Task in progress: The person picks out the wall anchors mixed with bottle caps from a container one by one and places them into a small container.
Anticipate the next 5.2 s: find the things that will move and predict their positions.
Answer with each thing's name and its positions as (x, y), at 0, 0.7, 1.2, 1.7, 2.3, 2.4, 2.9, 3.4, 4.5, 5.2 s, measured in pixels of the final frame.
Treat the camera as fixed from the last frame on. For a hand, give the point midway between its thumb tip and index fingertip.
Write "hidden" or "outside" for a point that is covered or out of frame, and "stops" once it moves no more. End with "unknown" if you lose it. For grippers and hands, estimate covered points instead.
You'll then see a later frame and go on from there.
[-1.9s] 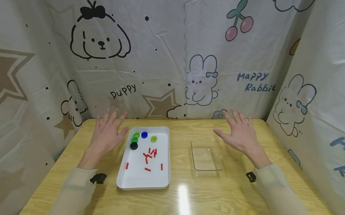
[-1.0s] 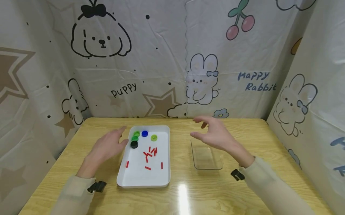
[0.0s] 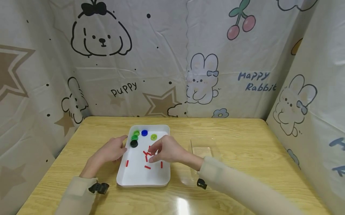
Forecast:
red wall anchor: (148, 167) hidden hidden hidden (147, 168) (146, 168) (141, 167) (148, 152) (202, 142) (202, 149)
right hand: (149, 157) (144, 164) (146, 164) (146, 165) (147, 167) (147, 168) (143, 167) (149, 153) (202, 144) (202, 148)

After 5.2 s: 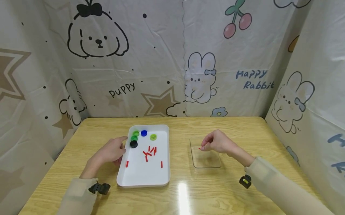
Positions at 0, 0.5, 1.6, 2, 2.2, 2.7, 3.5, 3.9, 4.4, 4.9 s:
red wall anchor: (201, 148) (200, 156) stops
yellow-green bottle cap: (153, 137) (153, 137) (153, 137) (153, 137) (153, 137) (153, 137) (153, 138) (152, 139) (151, 140) (153, 129)
right hand: (201, 147) (187, 135) (150, 132) (150, 130) (151, 130) (152, 134) (154, 137) (152, 138) (152, 138) (154, 128)

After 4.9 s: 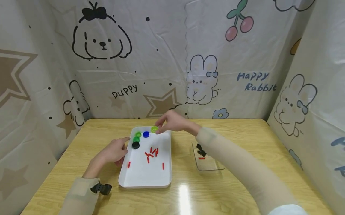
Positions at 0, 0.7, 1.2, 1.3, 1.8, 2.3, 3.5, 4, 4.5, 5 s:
yellow-green bottle cap: (155, 130) (196, 136) (201, 147) (201, 149) (200, 159) stops
right hand: (156, 130) (196, 136) (201, 148) (201, 149) (198, 149) (172, 143) (144, 148) (146, 151) stops

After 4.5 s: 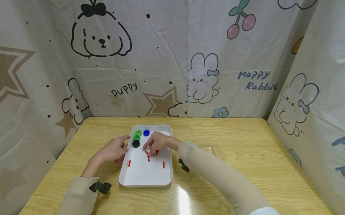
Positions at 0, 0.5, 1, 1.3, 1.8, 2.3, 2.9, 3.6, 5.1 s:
red wall anchor: (146, 153) (147, 153) (147, 153) (147, 152) (143, 153) (149, 150) (195, 140) (205, 153) hidden
right hand: (147, 151) (147, 152) (146, 153) (147, 153) (144, 152) (150, 149) (194, 140) (205, 148) (149, 153)

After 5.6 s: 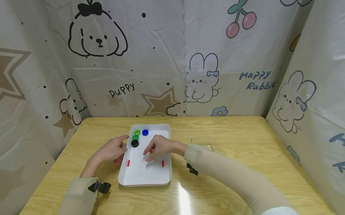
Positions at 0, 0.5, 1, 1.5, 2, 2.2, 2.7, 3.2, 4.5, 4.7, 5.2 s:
red wall anchor: (148, 159) (147, 158) (147, 158) (147, 158) (144, 154) (146, 149) (167, 136) (193, 136) (198, 146) (198, 146) hidden
right hand: (146, 157) (147, 156) (148, 156) (148, 157) (146, 153) (148, 149) (168, 136) (193, 136) (190, 140) (184, 141) (166, 143)

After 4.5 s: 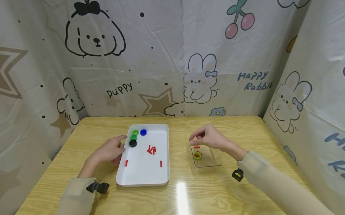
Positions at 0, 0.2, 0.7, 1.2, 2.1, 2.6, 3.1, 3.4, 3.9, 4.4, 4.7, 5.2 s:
right hand: (189, 140) (183, 141) (165, 144) (151, 146) (148, 150) (150, 151) (150, 151) (150, 151) (148, 152) (149, 152) (149, 152) (147, 150)

